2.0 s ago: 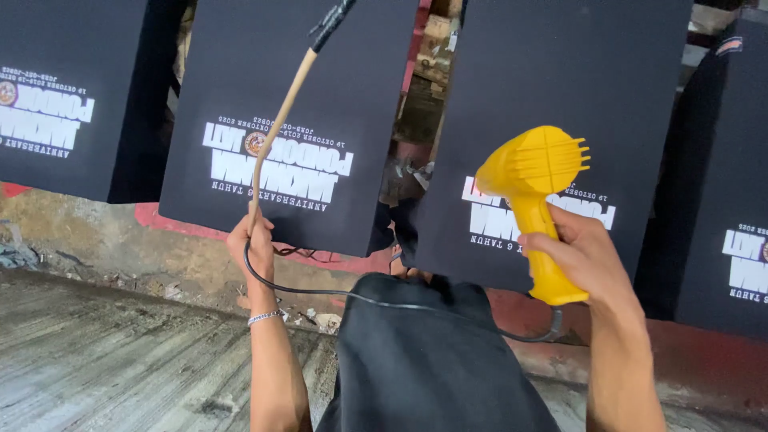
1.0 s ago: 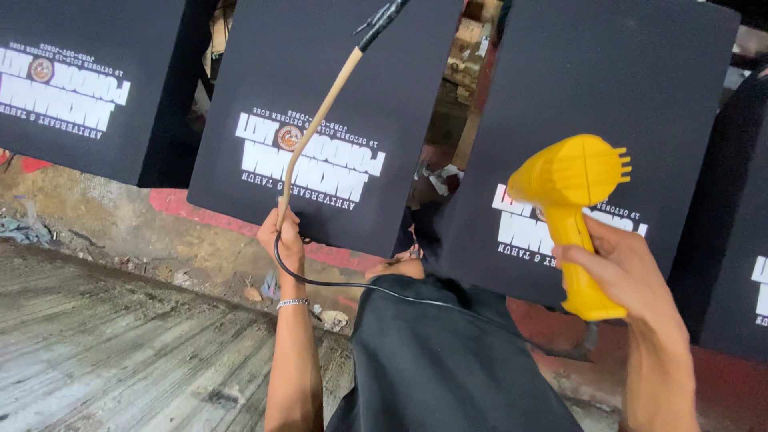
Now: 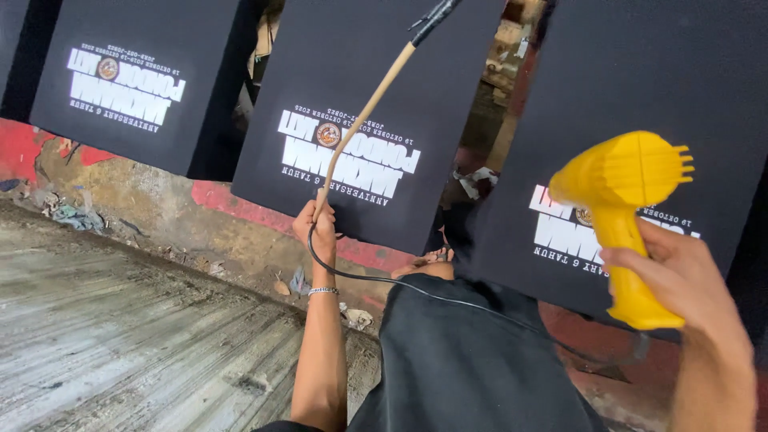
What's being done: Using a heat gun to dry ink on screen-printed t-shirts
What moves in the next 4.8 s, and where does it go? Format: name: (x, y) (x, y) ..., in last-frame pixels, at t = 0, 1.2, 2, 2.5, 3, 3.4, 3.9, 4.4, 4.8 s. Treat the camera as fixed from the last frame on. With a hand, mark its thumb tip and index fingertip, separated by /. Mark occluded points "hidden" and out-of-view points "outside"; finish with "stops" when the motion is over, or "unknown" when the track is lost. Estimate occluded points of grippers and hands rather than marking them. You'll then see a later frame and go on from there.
yellow heat gun: (617, 204) (617, 218) (648, 202) (642, 244) (613, 256) (611, 243) (621, 273) (639, 251) (659, 252)
beige and black power cable: (338, 154) (321, 146) (321, 131) (315, 129) (323, 131) (326, 131) (328, 126) (328, 122) (325, 119)
left hand: (319, 193)/(332, 221) (312, 195)/(323, 216) (310, 194)/(322, 215) (304, 194)/(313, 212) (311, 192)/(323, 214) stops
right hand: (604, 254)/(604, 234) (605, 267)/(598, 245) (623, 247)/(622, 226) (630, 300)/(620, 272) (602, 315)/(596, 279) (594, 300)/(594, 266) (610, 324)/(604, 292) (616, 303)/(613, 274) (631, 299)/(626, 273)

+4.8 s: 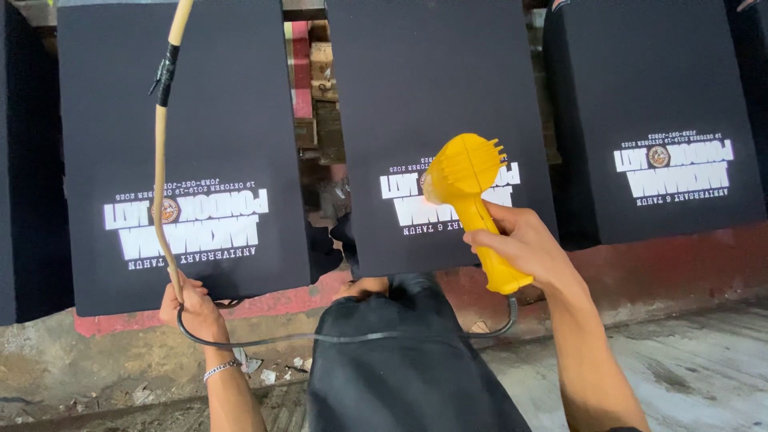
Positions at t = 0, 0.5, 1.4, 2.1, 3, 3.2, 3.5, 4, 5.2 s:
yellow heat gun: (468, 197) (469, 235) (488, 240) (510, 237) (500, 216) (500, 204) (492, 195) (492, 218) (505, 201)
beige and black power cable: (158, 198) (155, 197) (139, 166) (135, 158) (210, 157) (205, 161) (223, 162) stops
left hand: (177, 274)/(201, 291) (172, 271)/(198, 287) (165, 272)/(191, 283) (166, 274)/(183, 282) (231, 264)/(258, 288) (233, 264)/(261, 286) stops
right hand: (463, 246)/(459, 224) (469, 272)/(467, 268) (488, 278)/(479, 269) (512, 275)/(498, 266) (503, 255)/(494, 248) (500, 243)/(500, 244) (491, 235)/(489, 234) (497, 255)/(491, 256) (507, 242)/(501, 240)

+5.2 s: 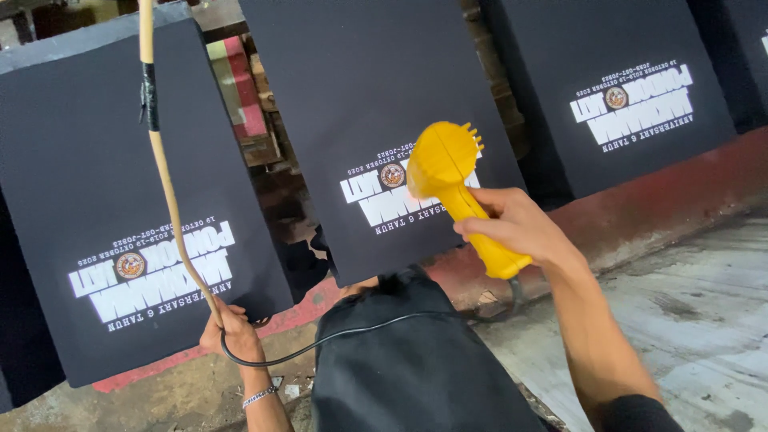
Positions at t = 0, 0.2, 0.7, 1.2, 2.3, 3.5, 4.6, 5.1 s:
yellow heat gun: (451, 186) (467, 196) (458, 177) (475, 182) (479, 184) (499, 193) (504, 154) (519, 143)
beige and black power cable: (172, 204) (170, 206) (157, 191) (147, 179) (164, 198) (172, 200) (188, 192) (175, 200)
right hand: (460, 227)/(457, 225) (473, 231)/(473, 231) (462, 221)/(458, 203) (477, 226)/(473, 197) (482, 223)/(477, 216) (500, 228)/(494, 226) (509, 197)/(506, 196) (523, 184)/(515, 182)

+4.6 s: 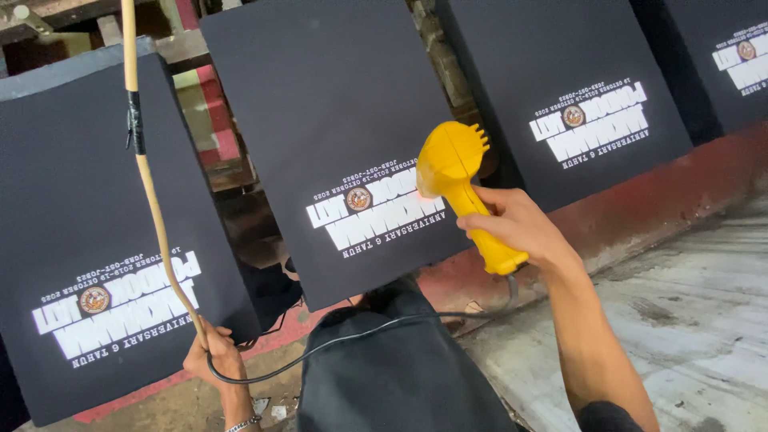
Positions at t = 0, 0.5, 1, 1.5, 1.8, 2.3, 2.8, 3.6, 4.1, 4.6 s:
yellow heat gun: (457, 184) (472, 172) (482, 181) (486, 163) (481, 152) (479, 149) (482, 163) (461, 161) (461, 160) (451, 169)
beige and black power cable: (158, 222) (144, 230) (150, 227) (149, 225) (151, 215) (150, 220) (153, 214) (160, 220) stops
right hand: (463, 226)/(462, 224) (476, 213)/(471, 209) (489, 218)/(480, 212) (488, 201)/(483, 195) (481, 189)/(475, 182) (482, 187)/(476, 183) (487, 194)/(478, 188) (470, 196)/(460, 191) (468, 196)/(460, 189) (461, 203)/(454, 200)

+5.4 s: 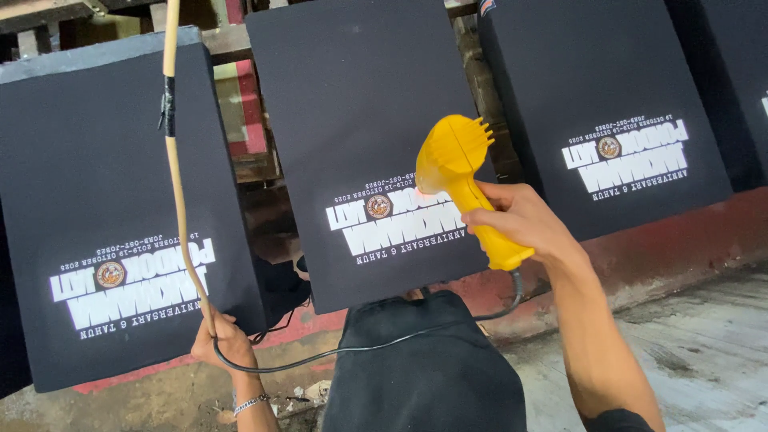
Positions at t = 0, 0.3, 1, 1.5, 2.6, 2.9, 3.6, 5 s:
yellow heat gun: (460, 179) (455, 185) (436, 188) (430, 191) (414, 197) (396, 203) (372, 209) (354, 221)
beige and black power cable: (181, 218) (182, 223) (187, 225) (188, 230) (190, 239) (193, 242) (199, 253) (198, 246)
right hand: (466, 220)/(460, 211) (463, 226)/(455, 218) (442, 235)/(440, 207) (434, 237)/(433, 204) (425, 243)/(418, 204) (409, 245)/(401, 211) (386, 248)/(379, 210) (371, 257)/(359, 221)

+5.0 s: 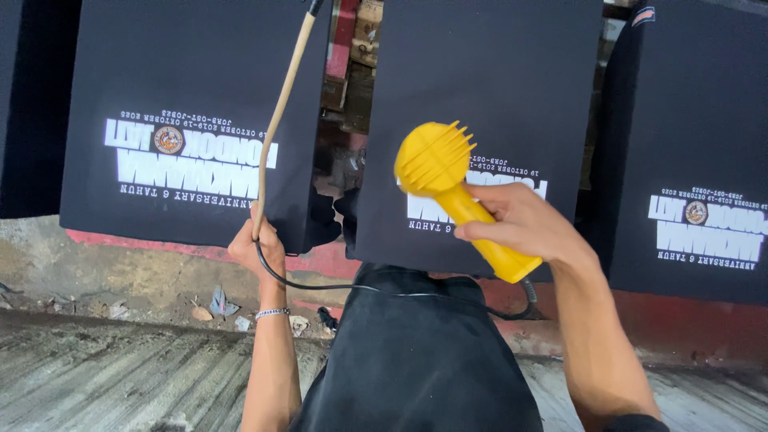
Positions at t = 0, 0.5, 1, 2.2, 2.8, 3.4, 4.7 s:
yellow heat gun: (449, 188) (449, 185) (525, 158) (583, 168) (588, 167) (591, 174) (35, 132)
beige and black power cable: (264, 150) (266, 150) (263, 153) (261, 134) (260, 133) (255, 149) outside
left hand: (256, 210)/(275, 235) (256, 211)/(276, 236) (256, 210)/(275, 235) (251, 212)/(273, 238) (252, 210)/(273, 236) (253, 216)/(273, 246) outside
right hand: (458, 230)/(449, 190) (460, 226)/(451, 186) (521, 205)/(518, 172) (570, 212)/(569, 183) (576, 210)/(576, 182) (581, 218)/(578, 206) (30, 182)/(57, 181)

